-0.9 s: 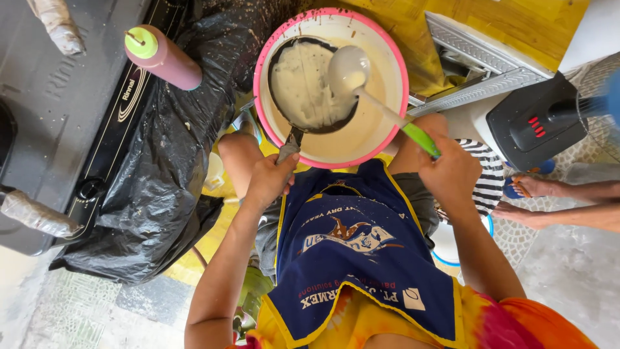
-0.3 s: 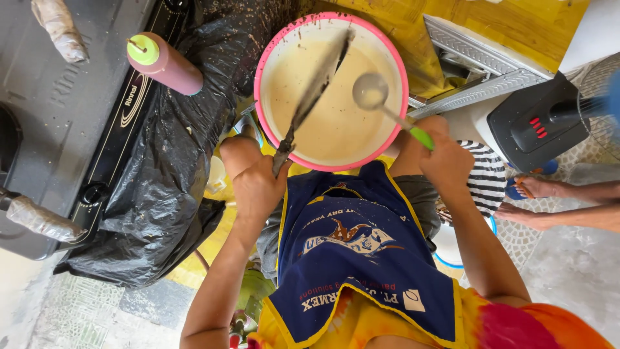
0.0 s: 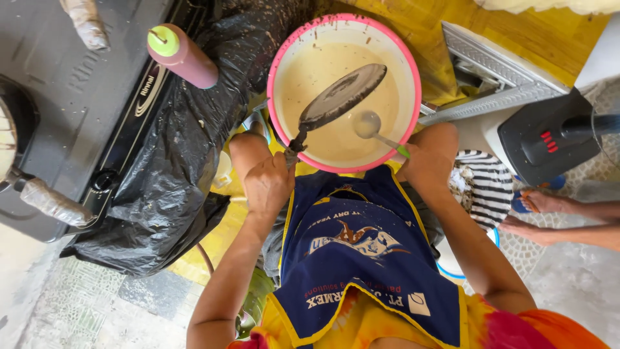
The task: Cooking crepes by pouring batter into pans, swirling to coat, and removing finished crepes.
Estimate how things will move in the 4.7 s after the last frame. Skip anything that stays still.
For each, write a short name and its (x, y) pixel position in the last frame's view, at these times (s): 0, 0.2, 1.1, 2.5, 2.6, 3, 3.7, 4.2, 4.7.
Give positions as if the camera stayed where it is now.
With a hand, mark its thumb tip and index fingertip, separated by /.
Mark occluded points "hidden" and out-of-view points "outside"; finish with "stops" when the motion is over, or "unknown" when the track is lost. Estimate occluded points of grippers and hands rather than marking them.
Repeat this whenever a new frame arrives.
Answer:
small black frying pan with wrapped handle: (341, 97) (337, 92) (285, 3) outside outside outside outside hidden hidden
small black frying pan with wrapped handle: (86, 23) (86, 23) outside hidden hidden outside (137, 149) (307, 122) (328, 118)
metal ladle with green handle: (383, 139) (384, 146) hidden (402, 152) (402, 152) (402, 152) (402, 152) (402, 152) hidden
squeeze bottle of chocolate sauce with green cap: (184, 57) (184, 57) (184, 57) (184, 57) (184, 57) (184, 57) (192, 54) (361, 115) (421, 150)
left hand: (297, 156)/(280, 165) (297, 153)/(280, 160) (250, 113)/(256, 130) unknown
right hand: (406, 160)/(402, 149) (396, 166)/(396, 156) outside outside outside outside (184, 71)/(183, 22) (339, 136)/(348, 90) (379, 156)/(397, 122)

